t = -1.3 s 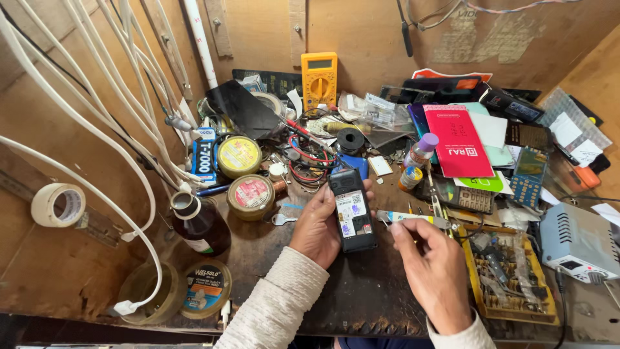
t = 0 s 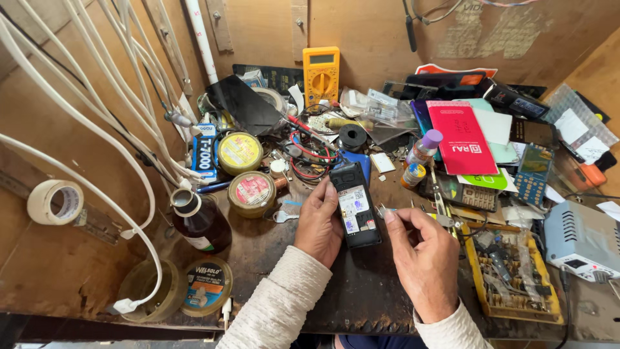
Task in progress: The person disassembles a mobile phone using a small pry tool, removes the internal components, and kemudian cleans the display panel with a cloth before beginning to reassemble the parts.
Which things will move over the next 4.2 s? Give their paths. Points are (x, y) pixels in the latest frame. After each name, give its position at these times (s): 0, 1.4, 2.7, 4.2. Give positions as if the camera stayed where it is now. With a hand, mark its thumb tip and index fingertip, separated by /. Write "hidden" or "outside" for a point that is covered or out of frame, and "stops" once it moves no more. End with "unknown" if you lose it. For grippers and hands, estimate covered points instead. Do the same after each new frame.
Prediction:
flat metal pry tool with blue and yellow label: (402, 216) (409, 205) (393, 219) (390, 253)
right hand: (390, 214)/(395, 217) (405, 209)/(404, 195) (381, 210)/(385, 198) (363, 264)/(370, 237)

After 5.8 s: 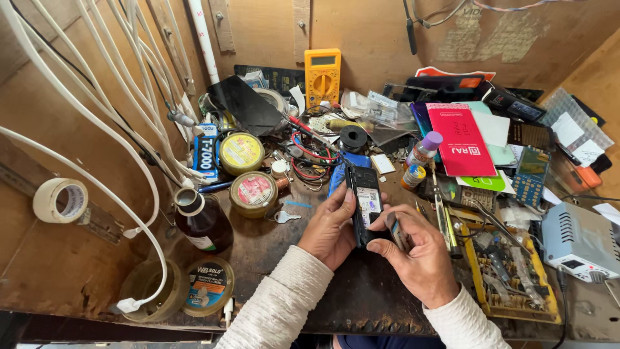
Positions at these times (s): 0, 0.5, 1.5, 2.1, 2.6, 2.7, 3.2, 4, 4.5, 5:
black phone body with circuit board and display: (367, 206) (367, 205) (367, 206) (398, 190) (370, 202) (368, 203) (370, 207) (383, 218) (384, 217) (385, 222)
black phone front cover with keypad: (353, 204) (352, 204) (353, 205) (366, 210) (357, 212) (353, 213) (356, 217) (378, 189) (338, 177) (344, 193)
flat metal pry tool with blue and yellow label: (398, 234) (397, 236) (399, 237) (431, 230) (404, 241) (398, 239) (421, 230) (411, 199) (416, 208) (419, 210)
left hand: (350, 190)/(368, 183) (350, 191)/(367, 180) (350, 192)/(369, 178) (351, 196)/(365, 177) (347, 191)/(365, 179) (347, 189)/(366, 179) (349, 188)/(367, 180) (388, 201)/(370, 165) (342, 189)/(328, 155) (343, 207)/(333, 176)
right hand: (367, 247)/(374, 231) (367, 244)/(373, 230) (368, 243)/(374, 231) (401, 230)/(406, 220) (375, 241)/(383, 227) (373, 242)/(380, 228) (395, 219)/(395, 210) (399, 189)/(394, 210) (397, 201)/(399, 209) (398, 204)/(402, 213)

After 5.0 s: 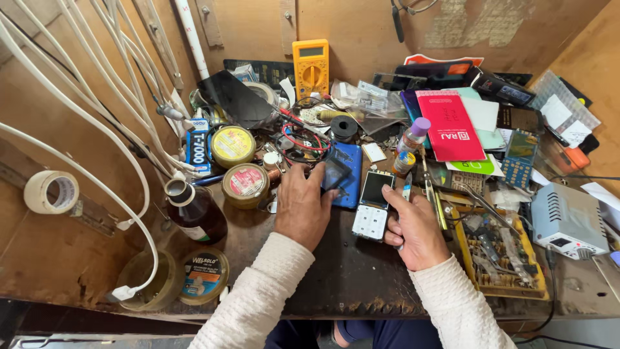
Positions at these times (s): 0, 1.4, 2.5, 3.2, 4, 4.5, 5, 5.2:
black phone body with circuit board and display: (374, 206) (372, 205) (365, 206) (342, 199) (340, 205) (340, 206) (338, 199) (347, 204)
black phone front cover with keypad: (331, 177) (327, 182) (308, 192) stops
flat metal pry tool with blue and yellow label: (407, 193) (403, 196) (398, 202) (382, 228) (374, 247) (374, 253) (387, 242) (396, 235)
left hand: (333, 193)/(322, 163) (318, 190)/(318, 173) (369, 229)/(355, 184) (333, 205)/(348, 183) (326, 201)/(345, 181) (331, 203)/(347, 187) (344, 205)/(335, 180) (359, 200)/(334, 173)
right hand: (386, 188)/(391, 196) (388, 190)/(390, 202) (373, 196)/(377, 203) (344, 240)/(365, 214) (337, 256)/(356, 224) (346, 252)/(355, 226) (359, 238)/(363, 229) (369, 232)/(365, 225)

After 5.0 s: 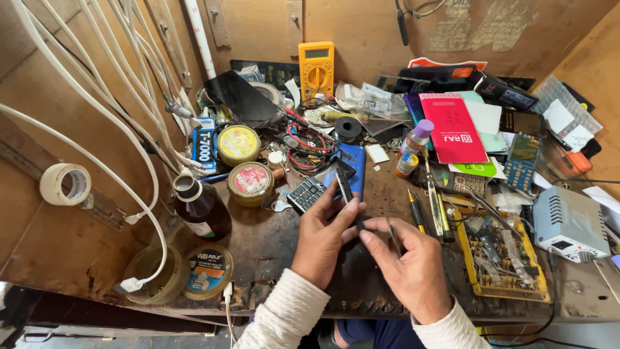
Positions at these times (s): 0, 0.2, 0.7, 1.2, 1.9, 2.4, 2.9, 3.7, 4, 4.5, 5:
black phone body with circuit board and display: (347, 197) (355, 202) (358, 208) (359, 211) (358, 213) (356, 212) (356, 211) (356, 213) stops
flat metal pry tool with blue and yellow label: (395, 240) (404, 234) (416, 221) (405, 228) (402, 234) (396, 229) (391, 236) (393, 229) (394, 214) (394, 216) (387, 222)
left hand: (353, 203)/(344, 179) (368, 199)/(342, 172) (354, 217)/(342, 193) (355, 220)/(342, 193) (353, 221)/(340, 194) (350, 221)/(338, 194) (356, 215)/(353, 185) (379, 240)/(362, 187) (384, 244)/(356, 186) (382, 232)/(347, 184) (383, 241)/(357, 185)
right hand: (367, 236)/(371, 227) (376, 231)/(372, 223) (401, 217)/(384, 224) (393, 221)/(396, 206) (388, 222)/(390, 212) (382, 220)/(386, 207) (383, 227)/(379, 220) (387, 225)/(382, 216) (387, 208)/(390, 196) (383, 206)/(389, 195) (380, 203)/(378, 201)

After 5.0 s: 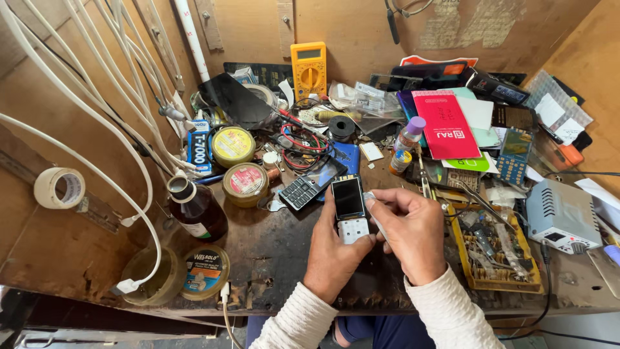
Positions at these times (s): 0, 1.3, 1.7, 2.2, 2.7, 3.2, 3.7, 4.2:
black phone body with circuit board and display: (350, 214) (349, 213) (348, 212) (349, 217) (356, 203) (373, 221) (347, 213) (345, 215)
flat metal pry tool with blue and yellow label: (378, 219) (373, 209) (383, 227) (395, 233) (408, 234) (431, 216) (421, 217) (380, 227)
left hand: (375, 238)/(347, 184) (371, 232)/(351, 185) (368, 234)/(355, 186) (369, 228)/(351, 196) (322, 193)/(351, 186) (363, 246)/(358, 178) (370, 237)/(348, 196) (320, 206)/(339, 201)
right hand: (370, 201)/(368, 199) (371, 208)/(371, 203) (373, 210)/(367, 202) (386, 212)/(383, 202) (379, 222)/(383, 226) (405, 217)/(404, 214) (423, 191)/(398, 200) (376, 215)/(377, 205)

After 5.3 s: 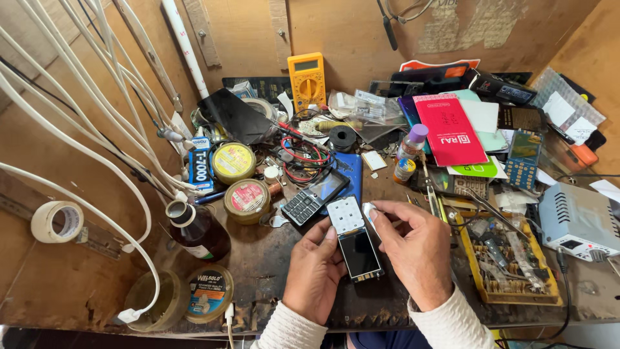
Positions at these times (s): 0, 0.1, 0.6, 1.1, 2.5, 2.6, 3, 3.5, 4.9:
flat metal pry tool with blue and yellow label: (373, 219) (371, 217) (373, 214) (370, 216) (380, 238) (385, 238) (386, 239) (388, 239) (393, 246)
left hand: (333, 228)/(343, 216) (332, 228)/(342, 216) (335, 228)/(344, 216) (334, 229)/(344, 216) (339, 228)/(350, 217) (340, 226)/(350, 216) (344, 219)/(349, 202) (360, 202)/(338, 209) (368, 211)/(345, 223)
right hand: (374, 214)/(375, 204) (371, 213)/(372, 203) (374, 211)/(376, 201) (372, 214)/(374, 204) (370, 213)/(369, 210) (375, 214)/(372, 211) (377, 216)/(370, 214) (376, 220)/(373, 217) (383, 226)/(377, 219)

